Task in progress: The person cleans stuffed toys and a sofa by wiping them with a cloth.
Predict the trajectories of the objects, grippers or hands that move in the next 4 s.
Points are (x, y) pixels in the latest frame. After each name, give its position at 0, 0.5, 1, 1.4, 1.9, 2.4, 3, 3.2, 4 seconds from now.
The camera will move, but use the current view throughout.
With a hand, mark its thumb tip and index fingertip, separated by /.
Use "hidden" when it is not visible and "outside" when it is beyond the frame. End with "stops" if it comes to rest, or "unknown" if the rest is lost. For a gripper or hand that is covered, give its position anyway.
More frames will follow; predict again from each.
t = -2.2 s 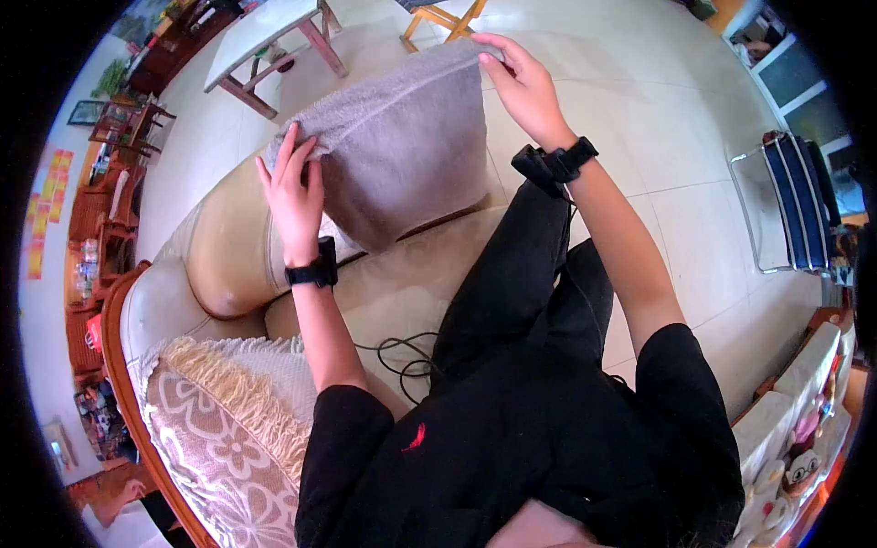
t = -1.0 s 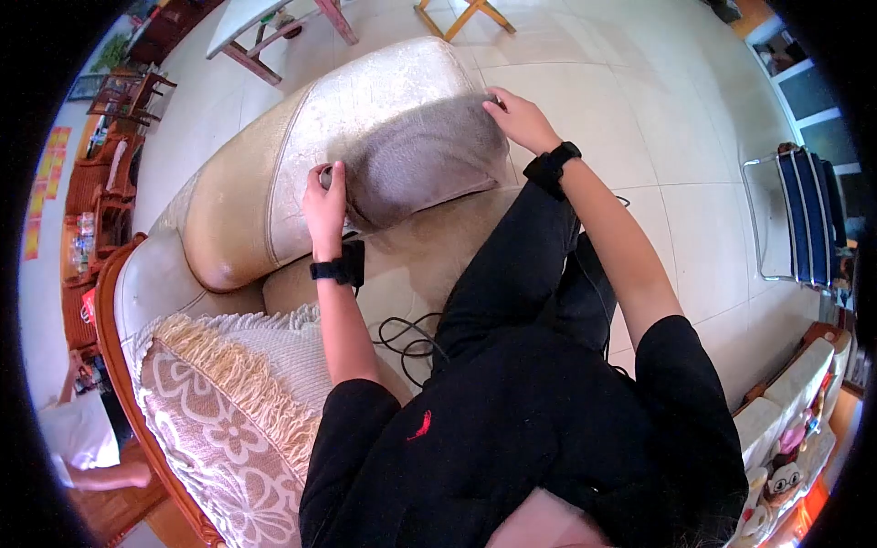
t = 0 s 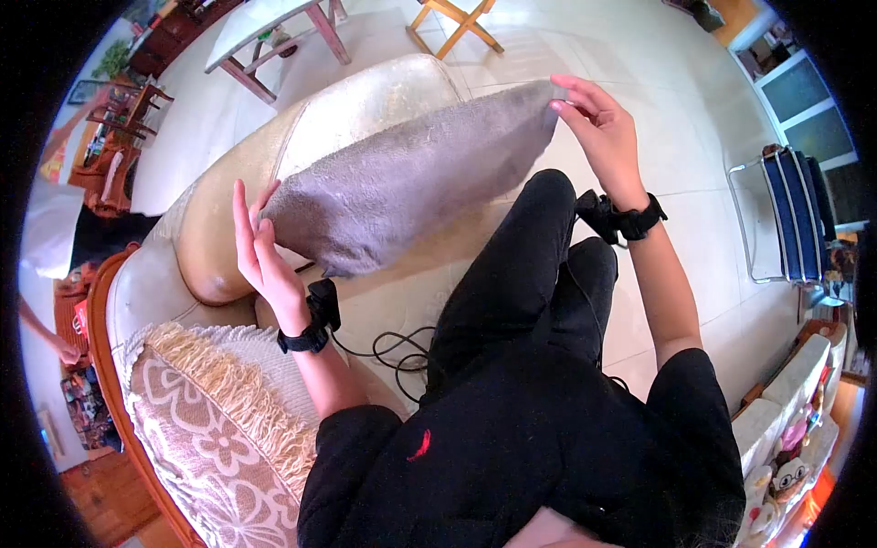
gray cleaning cloth: (408, 175) (333, 69) (413, 164) (396, 151) (390, 152) (443, 139) (479, 147) (468, 165) (478, 207)
left hand: (259, 220)/(232, 184) (205, 165)/(167, 154) (318, 235)/(302, 208) (373, 171)/(339, 150) (375, 170)/(350, 150) (437, 152)/(421, 129) (497, 179)/(507, 166) (480, 196)/(487, 184) (471, 180)/(470, 175)
right hand: (555, 104)/(550, 80) (526, 9)/outside (535, 166)/(533, 156) (416, 150)/(414, 113) (415, 160)/(406, 132) (468, 151)/(463, 126) (507, 172)/(504, 168) (509, 181)/(502, 162) (487, 171)/(477, 171)

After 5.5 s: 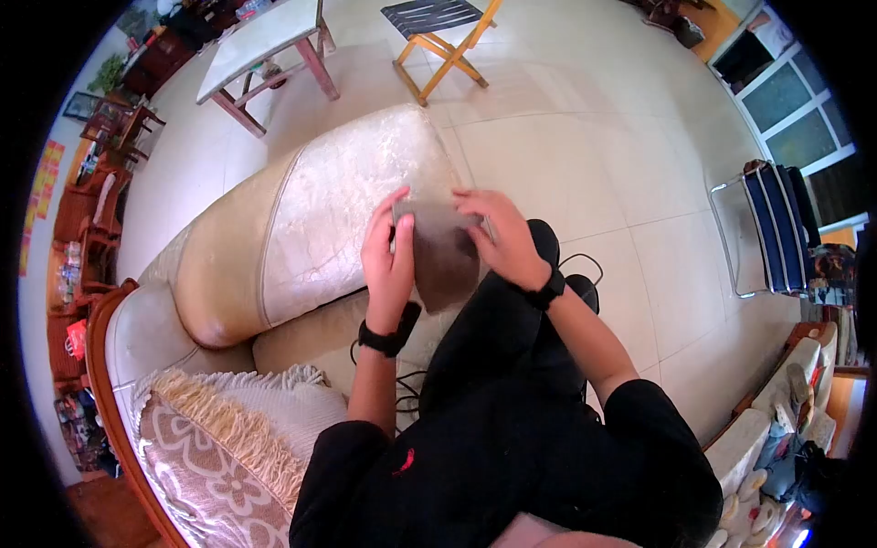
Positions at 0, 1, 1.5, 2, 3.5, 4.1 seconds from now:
gray cleaning cloth: (441, 251) (420, 179) (448, 179) (470, 274) (543, 235) (804, 321)
left hand: (412, 222)/(411, 215) (422, 190)/(401, 172) (452, 186)/(435, 166) (457, 284)/(464, 263) (491, 262)/(483, 255) (805, 308)/(790, 310)
right hand: (469, 230)/(462, 212) (432, 190)/(424, 166) (461, 195)/(461, 174) (472, 286)/(477, 260) (590, 201)/(578, 203) (827, 349)/(813, 320)

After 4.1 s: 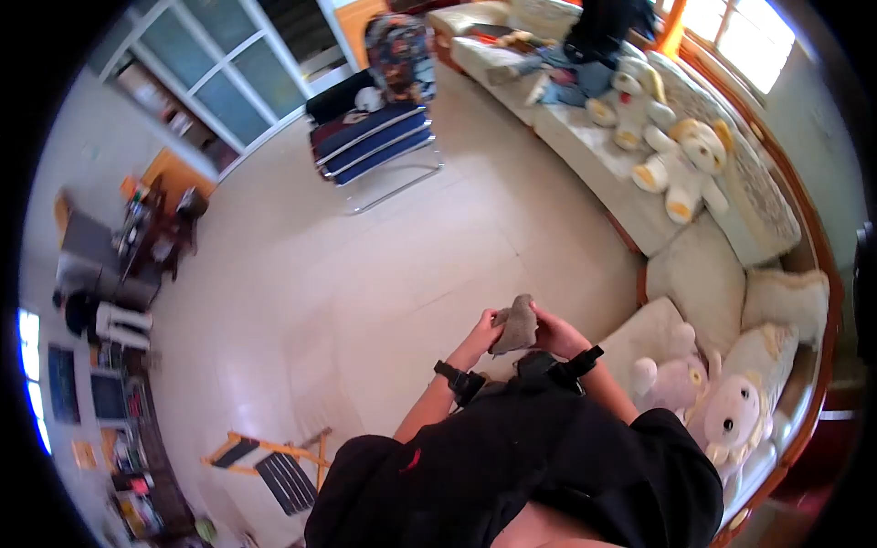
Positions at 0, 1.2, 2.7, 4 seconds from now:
gray cleaning cloth: (515, 326) (695, 242) (722, 382) (762, 426)
left hand: (506, 320)/(503, 313) (711, 239)/(706, 239) (732, 371)/(737, 383) (752, 411)/(769, 432)
right hand: (533, 305)/(514, 314) (692, 242)/(698, 242) (710, 420)/(711, 423) (760, 428)/(765, 442)

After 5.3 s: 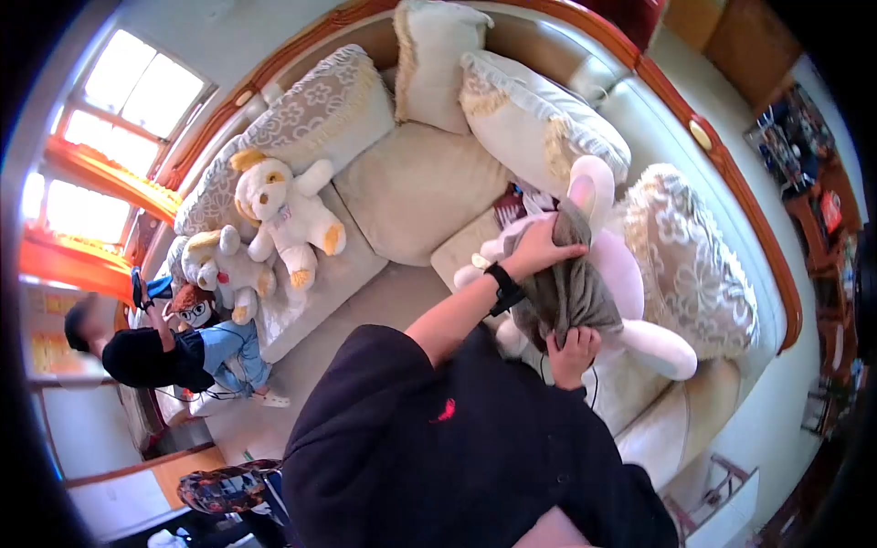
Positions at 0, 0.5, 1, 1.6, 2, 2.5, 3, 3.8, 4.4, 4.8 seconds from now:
gray cleaning cloth: (565, 288) (595, 332) (612, 352) (605, 338) (621, 326) (589, 269) (607, 312) (620, 333) (611, 331) (627, 318)
large pink plush bunny: (603, 274) (620, 302) (586, 297) (595, 286) (620, 287) (633, 282) (631, 300) (623, 303) (624, 296) (642, 300)
left hand: (581, 250)/(568, 223) (607, 299)/(607, 262) (628, 339)/(637, 304) (606, 315)/(618, 294) (614, 293)/(621, 289) (564, 199)/(565, 189) (611, 286)/(622, 272) (591, 310)/(600, 306) (579, 312)/(583, 303) (618, 340)/(615, 297)
right hand: (553, 332)/(568, 331) (588, 367)/(605, 362) (650, 338)/(661, 326) (658, 316)/(640, 313) (683, 308)/(667, 295) (647, 288)/(643, 282) (618, 321)/(627, 310) (683, 306)/(703, 296) (621, 341)/(656, 310) (639, 320)/(644, 315)

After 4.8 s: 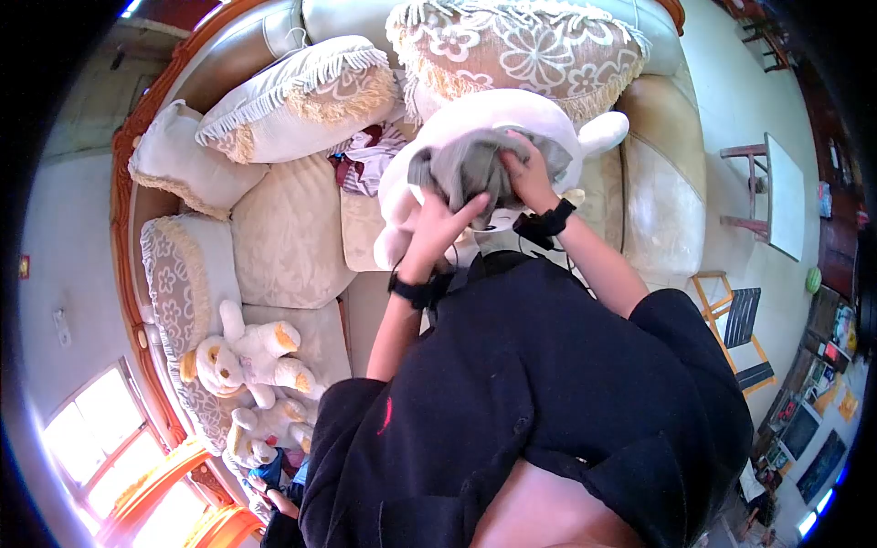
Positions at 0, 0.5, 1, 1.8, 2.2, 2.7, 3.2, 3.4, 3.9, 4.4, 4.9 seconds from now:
gray cleaning cloth: (480, 164) (503, 135) (423, 153) (281, 265) (337, 277) (323, 268) (329, 276) (334, 274) (306, 277) (312, 293) (447, 184)
large pink plush bunny: (473, 137) (442, 157) (486, 159) (369, 238) (382, 228) (385, 218) (380, 219) (382, 220) (377, 226) (377, 229) (422, 155)
left hand: (486, 197)/(448, 164) (487, 107)/(485, 118) (385, 150)/(407, 133) (299, 269)/(262, 294) (294, 264)/(306, 268) (282, 252)/(300, 242) (291, 285)/(302, 267) (298, 281)/(308, 265) (283, 294)/(287, 275) (314, 306)/(312, 307) (439, 240)/(431, 233)
right hand: (494, 152)/(497, 140) (531, 134)/(492, 131) (457, 127)/(432, 139) (306, 247)/(300, 252) (321, 244)/(315, 258) (304, 236)/(300, 254) (313, 254)/(316, 269) (311, 251)/(314, 265) (302, 255)/(307, 255) (342, 267)/(311, 263) (489, 193)/(483, 175)

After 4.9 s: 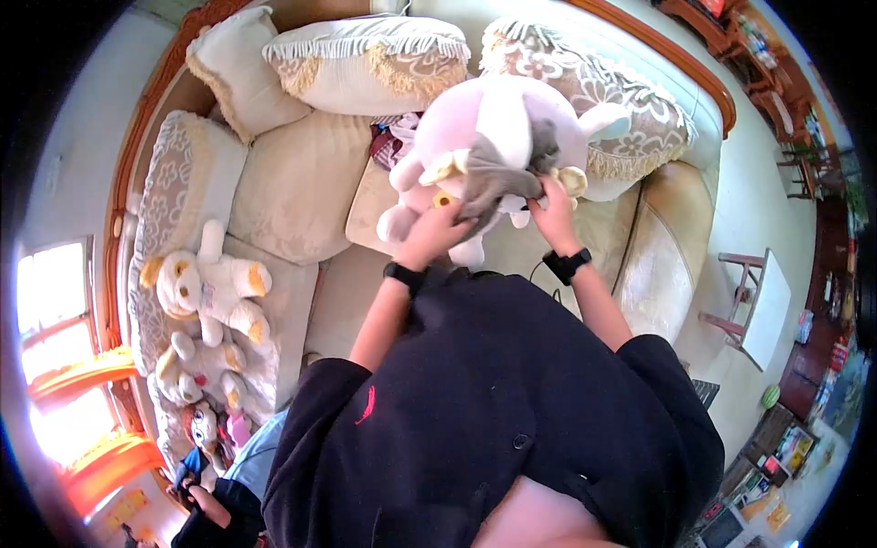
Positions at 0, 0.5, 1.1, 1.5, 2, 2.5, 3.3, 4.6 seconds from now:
gray cleaning cloth: (497, 178) (473, 175) (518, 151) (491, 168) (556, 222) (646, 313) (633, 255) (579, 241)
large pink plush bunny: (486, 144) (477, 135) (454, 103) (462, 118) (519, 188) (610, 260) (574, 229) (565, 229)
left hand: (472, 223)/(464, 216) (436, 202)/(432, 212) (472, 82)/(460, 33) (455, 97)/(460, 65) (432, 118)/(399, 84) (540, 210)/(551, 210) (503, 235)/(506, 249) (579, 179)/(587, 172)
right hand: (528, 201)/(530, 183) (499, 192)/(502, 168) (556, 151)/(578, 121) (516, 182)/(522, 161) (599, 218)/(601, 193) (669, 303)/(663, 284) (661, 230)/(673, 211) (628, 260)/(648, 216)

